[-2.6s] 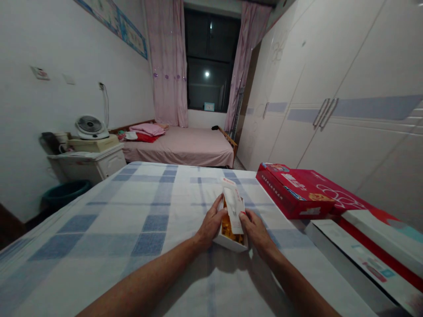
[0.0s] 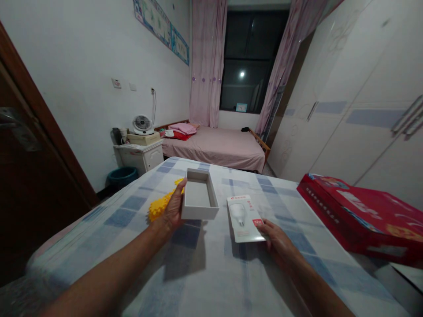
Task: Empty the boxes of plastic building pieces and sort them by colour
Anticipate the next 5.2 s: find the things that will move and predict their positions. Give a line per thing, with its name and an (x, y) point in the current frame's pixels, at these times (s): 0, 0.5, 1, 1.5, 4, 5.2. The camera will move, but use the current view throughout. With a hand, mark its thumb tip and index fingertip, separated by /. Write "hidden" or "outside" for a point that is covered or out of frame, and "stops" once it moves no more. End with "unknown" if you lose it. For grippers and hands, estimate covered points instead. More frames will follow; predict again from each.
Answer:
small white box with grey interior: (200, 195) (212, 213) (216, 212) (213, 185) (205, 174) (205, 174)
light bulb packaging card: (245, 217) (221, 173) (215, 178) stops
long white box: (406, 286) (406, 286) (406, 286) (406, 286) (406, 286) (274, 244)
long white printed card: (413, 276) hidden hidden hidden (277, 187) (217, 183)
left hand: (189, 181)/(203, 184) (201, 199)/(217, 203) (200, 197)/(217, 200) (200, 199)/(209, 202) (209, 201)/(219, 208) (214, 206)/(222, 206)
right hand: (253, 223)/(251, 222) (227, 175)/(226, 173) (223, 211)/(220, 206) (220, 197)/(228, 182) (277, 193)/(279, 199) (295, 269)/(312, 237)

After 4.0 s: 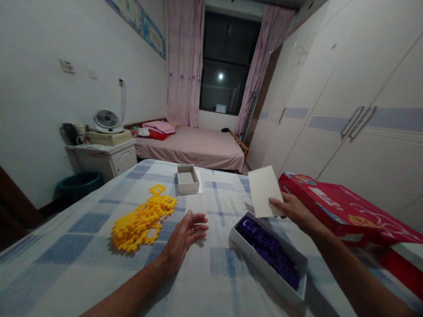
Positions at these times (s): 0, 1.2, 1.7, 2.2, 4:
long white box: (268, 256) (267, 251) (204, 214) (170, 201) (228, 187)
long white printed card: (266, 191) (201, 190) stops
purple building pieces: (268, 250) (266, 244) (206, 208) (154, 207) (165, 217)
left hand: (192, 211)/(204, 217) (199, 217)/(207, 216) (152, 189)/(159, 185) (133, 204)/(141, 201) (130, 202)/(140, 199)
right hand: (262, 195)/(264, 201) (284, 274)/(296, 237) (222, 220)/(222, 182) (175, 198)/(164, 174) (237, 190)/(248, 170)

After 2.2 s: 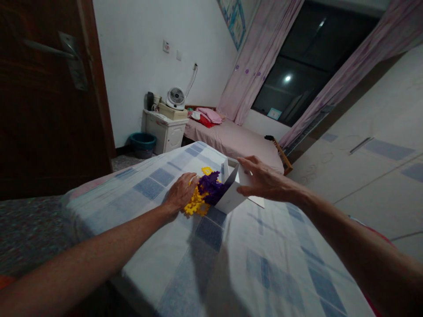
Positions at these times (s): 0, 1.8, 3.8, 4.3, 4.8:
long white box: (233, 189) (285, 201) (272, 193) stops
purple building pieces: (213, 188) (215, 200) stops
left hand: (196, 177)/(198, 176) (196, 174)/(198, 175) (282, 287)/(292, 281) (287, 287)/(295, 282) (277, 272)/(284, 271)
right hand: (240, 189)/(234, 164) (296, 210)/(316, 195) unknown

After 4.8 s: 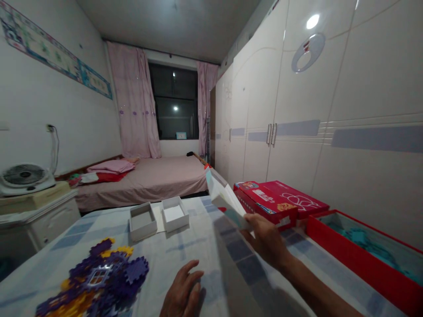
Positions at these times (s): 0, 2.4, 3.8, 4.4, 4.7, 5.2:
white, teal and red shoebox lid: (226, 200) (186, 237) stops
red shoebox with white interior: (367, 255) (150, 233) (63, 234) (82, 232) (167, 221) (235, 196)
teal building pieces: (367, 244) (155, 246) (104, 274) (102, 294) stops
left hand: (195, 287)/(203, 276) (135, 280)/(155, 276) (119, 260)/(148, 252) (136, 265)/(159, 267) (142, 273)/(163, 272) (174, 269)/(184, 273)

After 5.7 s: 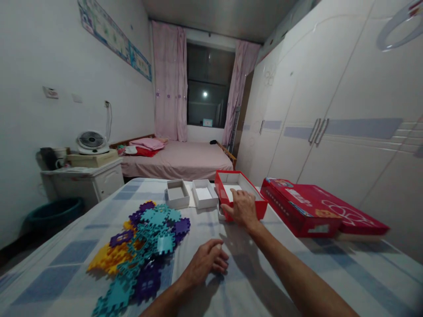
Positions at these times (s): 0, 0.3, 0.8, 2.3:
crimson box with hinged lid: (297, 208) (297, 208) (304, 203) (321, 230)
left hand: (223, 242)/(224, 244) (228, 247)/(228, 248) (226, 248)/(228, 250) (241, 262)/(240, 264)
right hand: (225, 202)/(231, 192) (233, 214)/(236, 192) (284, 202)/(291, 191) (322, 249)/(324, 255)

